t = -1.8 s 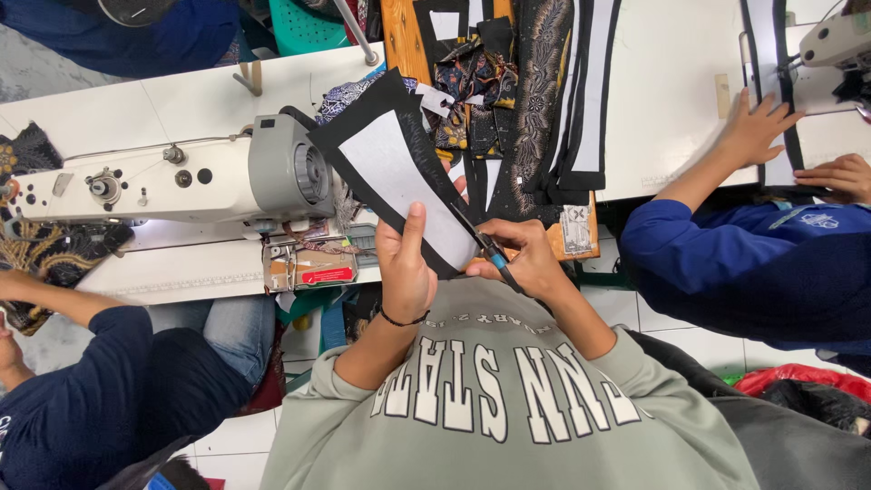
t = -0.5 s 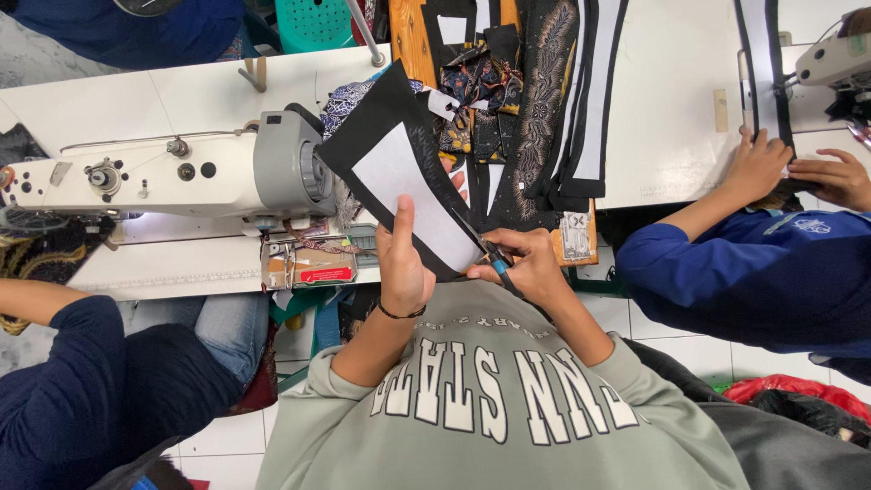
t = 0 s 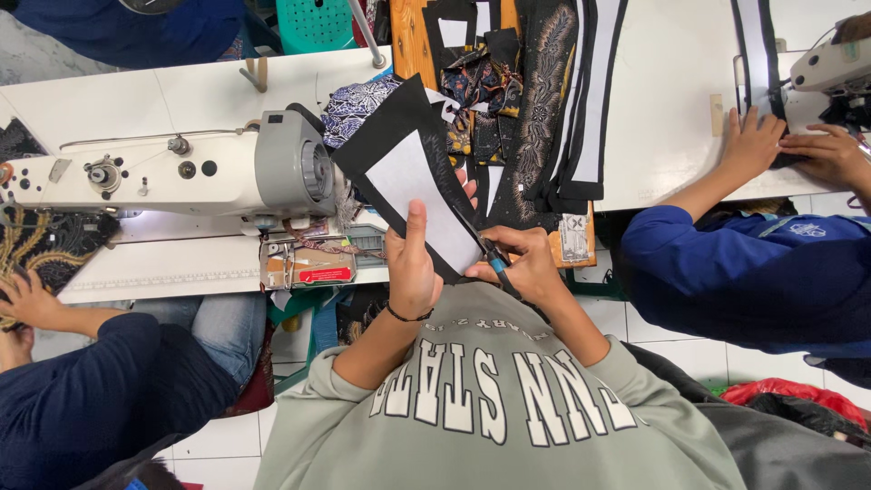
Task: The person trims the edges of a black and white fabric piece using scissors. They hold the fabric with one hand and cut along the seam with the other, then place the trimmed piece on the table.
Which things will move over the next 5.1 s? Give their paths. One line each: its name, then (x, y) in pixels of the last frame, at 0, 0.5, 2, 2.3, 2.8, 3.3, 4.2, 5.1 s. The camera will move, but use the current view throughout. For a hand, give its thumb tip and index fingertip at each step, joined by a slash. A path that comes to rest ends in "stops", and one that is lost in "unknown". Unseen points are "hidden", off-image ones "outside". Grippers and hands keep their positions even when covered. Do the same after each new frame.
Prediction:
black and white fabric strip: (419, 199) (420, 199) (432, 213) (434, 212) (439, 209) (439, 206) (445, 219) (447, 219)
left hand: (412, 201)/(442, 174) (422, 208)/(446, 183) (423, 209)/(431, 190) (426, 211)/(432, 192) (430, 214)/(435, 196) (431, 214)/(436, 197) (424, 195)/(444, 182) (437, 207)/(424, 180)

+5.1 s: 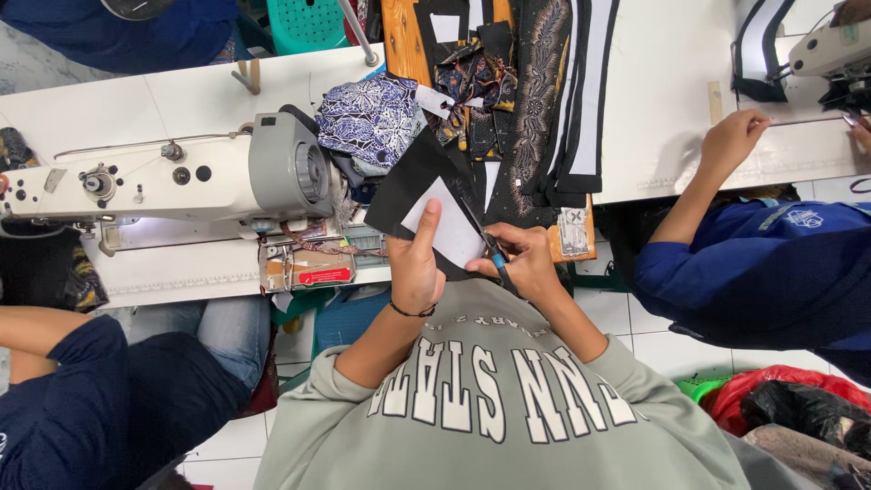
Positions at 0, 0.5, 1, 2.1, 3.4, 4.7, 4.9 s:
black and white fabric strip: (442, 218) (446, 223) (450, 226) (458, 230) (468, 230) stops
scissors with blue and black handles: (493, 249) (492, 247) (493, 248) (497, 241) (501, 234) stops
left hand: (432, 206)/(418, 179) (438, 212)/(422, 185) (440, 213)/(426, 187) (458, 223)/(449, 199) (452, 221)/(453, 197) (453, 222)/(456, 200) (454, 226)/(456, 205)
right hand: (467, 267)/(478, 244) (466, 267)/(478, 240) (466, 265)/(478, 243) (471, 257)/(482, 232) (473, 252)/(487, 225) (474, 245)/(485, 223) (474, 241)/(487, 220)

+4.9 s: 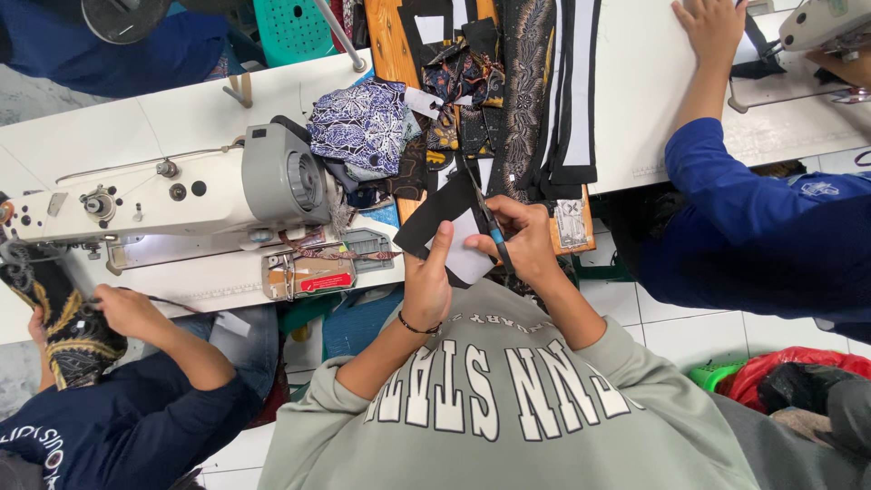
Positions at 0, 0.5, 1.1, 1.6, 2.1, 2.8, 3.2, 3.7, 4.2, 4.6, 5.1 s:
black and white fabric strip: (460, 234) (433, 229) (400, 223) (375, 257) (362, 268) (418, 203) (421, 211) (420, 211) (434, 229) stops
scissors with blue and black handles: (493, 226) (521, 216) (499, 227) (471, 249) (456, 280) (470, 234) (478, 239) (495, 227) (501, 246) stops
left hand: (443, 227)/(445, 206) (402, 206)/(420, 173) (362, 198)/(385, 166) (253, 236)/(319, 268) (251, 215)/(301, 255) (406, 198)/(374, 164) (420, 204)/(428, 190) (421, 222)/(430, 221) (434, 241)/(437, 243) stops
right hand: (465, 241)/(477, 219) (497, 223)/(494, 204) (465, 239)/(475, 198) (452, 242)/(457, 234) (440, 267)/(439, 275) (441, 259)/(446, 231) (451, 262)/(457, 233) (472, 252)/(467, 223) (478, 275)/(476, 242) stops

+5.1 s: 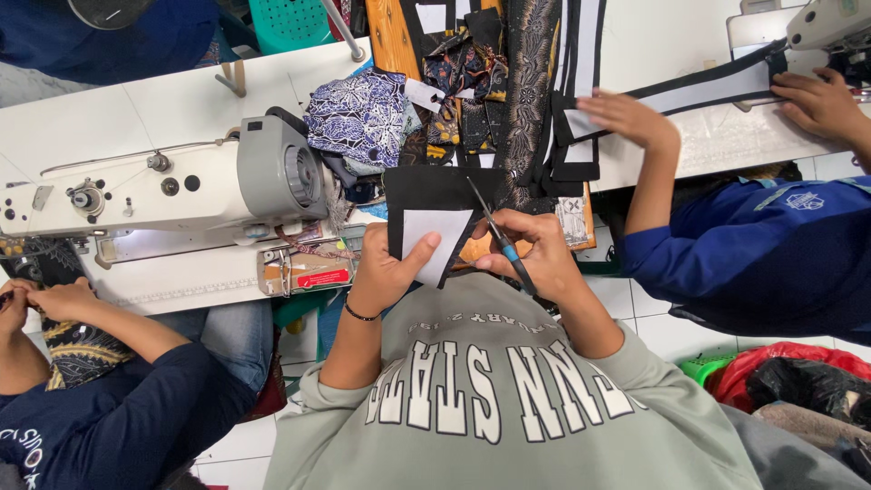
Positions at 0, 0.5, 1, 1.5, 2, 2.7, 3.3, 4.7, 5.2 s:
black and white fabric strip: (434, 226) (432, 226) (429, 226) (435, 239) (442, 242) (332, 263) (497, 212) (437, 189) (441, 193)
scissors with blue and black handles: (501, 238) (499, 235) (506, 236) (499, 236) (513, 217) (615, 177) (599, 213) (526, 251) (526, 251)
left hand: (436, 238)/(435, 240) (434, 238)/(431, 244) (431, 240)/(428, 243) (436, 251)/(437, 244) (446, 255)/(441, 249) (387, 230)/(401, 198) (500, 220)/(508, 207) (433, 196)/(463, 180) (431, 201)/(470, 188)
right hand: (475, 264)/(482, 236) (473, 259)/(483, 240) (484, 263)/(487, 238) (486, 265)/(481, 243) (488, 244)/(488, 215) (567, 191)/(576, 149) (541, 219)/(573, 184) (495, 271)/(505, 243) (496, 271)/(506, 243)

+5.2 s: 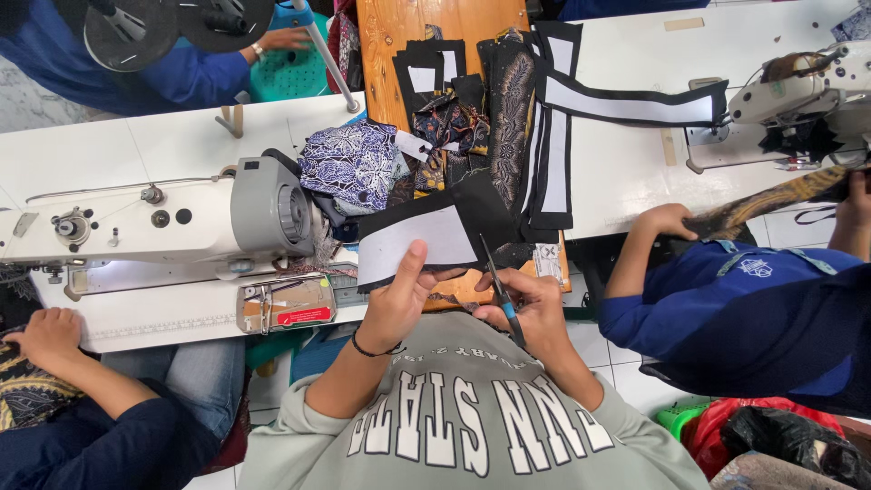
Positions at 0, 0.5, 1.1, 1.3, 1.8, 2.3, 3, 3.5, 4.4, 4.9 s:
black and white fabric strip: (425, 238) (430, 251) (433, 263) (436, 268) (439, 266) (434, 267) (430, 268) (428, 270) (415, 243) (402, 241)
scissors with blue and black handles: (502, 295) (506, 290) (506, 292) (512, 289) (509, 286) (503, 280) (499, 280) (498, 278) (544, 247) (471, 305)
left hand: (416, 245)/(451, 235) (431, 263)/(444, 274) (439, 278)/(447, 263) (445, 281)/(451, 266) (443, 283)/(452, 264) (443, 280)/(453, 264) (435, 272)/(446, 272) (436, 274)/(446, 266) (406, 234)/(441, 223) (392, 231)/(426, 233)
right hand: (473, 314)/(484, 288) (475, 313)/(487, 281) (479, 316)/(493, 284) (480, 310)/(499, 283) (479, 306)/(492, 272) (471, 297)/(492, 276) (466, 297)/(485, 276) (473, 293)/(482, 267) (497, 257)/(515, 223) (440, 328)/(454, 291)

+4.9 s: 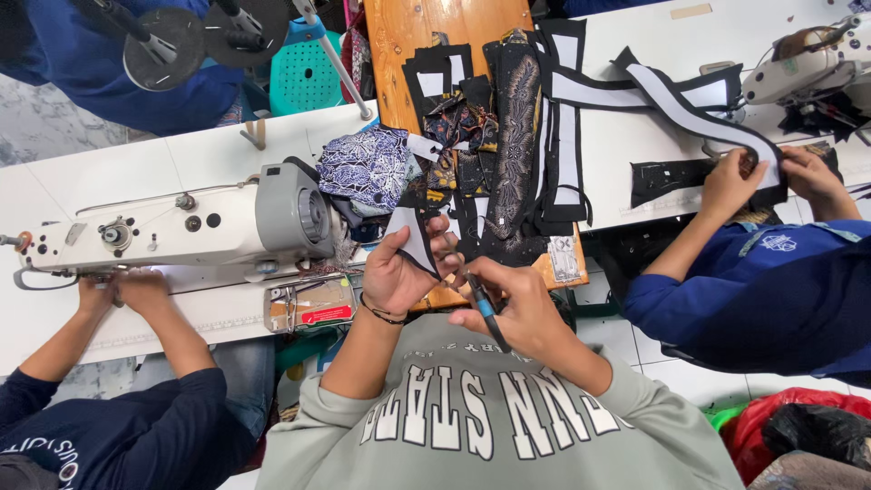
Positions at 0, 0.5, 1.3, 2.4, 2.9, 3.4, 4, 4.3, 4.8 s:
black and white fabric strip: (412, 240) (432, 237) (433, 243) (445, 239) (427, 225) (423, 240) (429, 247) (428, 246) (424, 236)
scissors with blue and black handles: (480, 298) (485, 280) (497, 275) (529, 232) (512, 266) (515, 293) (519, 293) stops
left hand: (402, 230)/(435, 231) (421, 238)/(448, 223) (429, 248)/(447, 228) (449, 238)/(458, 218) (442, 228)/(433, 179) (435, 243)/(435, 192) (442, 249)/(445, 198) (442, 249)/(445, 199) (413, 229)/(420, 196)
right hand: (450, 321)/(464, 286) (456, 300)/(472, 275) (467, 292)/(481, 269) (483, 243)/(502, 214) (483, 282)/(487, 251) (495, 321)/(497, 284) (498, 317)/(498, 282) (500, 315)/(505, 282) (504, 321)/(505, 285)

